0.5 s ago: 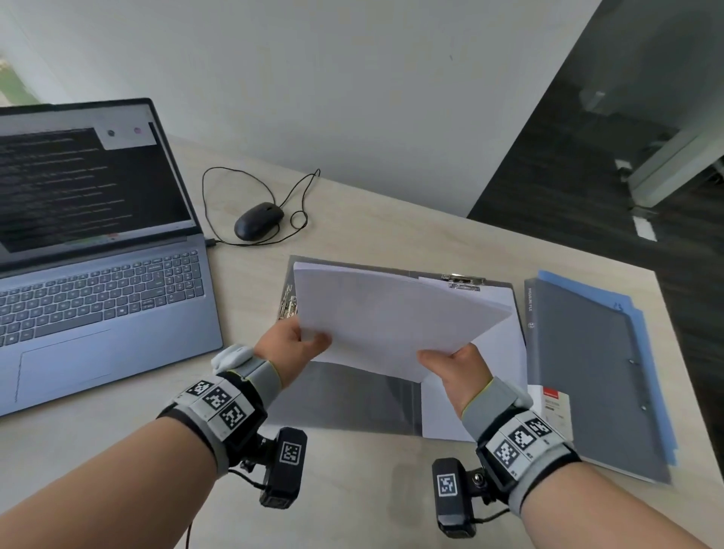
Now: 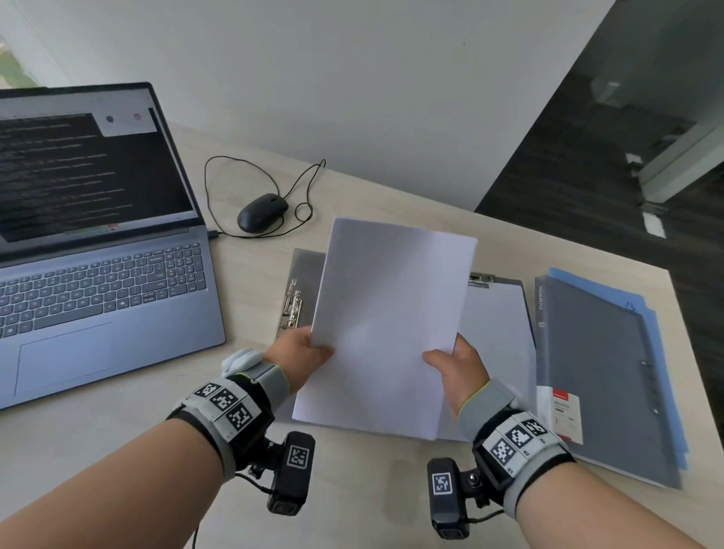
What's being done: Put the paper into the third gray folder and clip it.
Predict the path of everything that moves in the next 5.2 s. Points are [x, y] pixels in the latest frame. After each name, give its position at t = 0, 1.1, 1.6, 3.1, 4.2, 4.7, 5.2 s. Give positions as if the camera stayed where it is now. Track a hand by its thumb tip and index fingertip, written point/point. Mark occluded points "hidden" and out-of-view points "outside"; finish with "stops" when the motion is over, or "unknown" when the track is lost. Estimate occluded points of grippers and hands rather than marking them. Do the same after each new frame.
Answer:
stack of white paper: [385, 328] [346, 333] [345, 335] [346, 338] [344, 342] [340, 327] hidden
gray folder with metal clips: [413, 351] [413, 351] [413, 351] [413, 351] [413, 351] [392, 348] [434, 341]
left hand: [331, 347]/[336, 346] [281, 342]/[285, 318] [278, 346]/[285, 320] [284, 324]/[278, 317] [281, 351]/[274, 340] [310, 308]/[297, 270] [421, 351]/[437, 328]
right hand: [424, 357]/[419, 342] [385, 346]/[378, 331] [388, 329]/[399, 341] [403, 338]/[400, 337] [406, 343]/[398, 338] [397, 350]/[386, 347] [460, 360]/[449, 334]

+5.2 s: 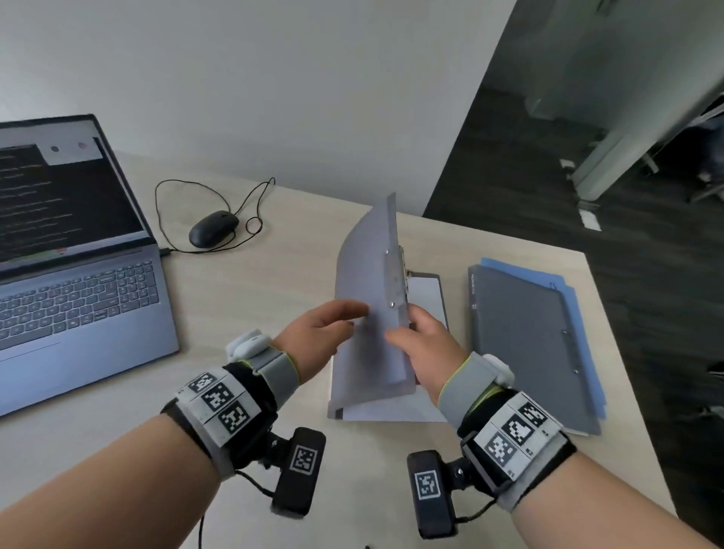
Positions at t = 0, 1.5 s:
gray folder with metal clips: [379, 328] [487, 330]
left hand: [350, 326]/[366, 308] [481, 379]/[471, 356]
right hand: [386, 331]/[376, 311] [579, 410]/[581, 376]

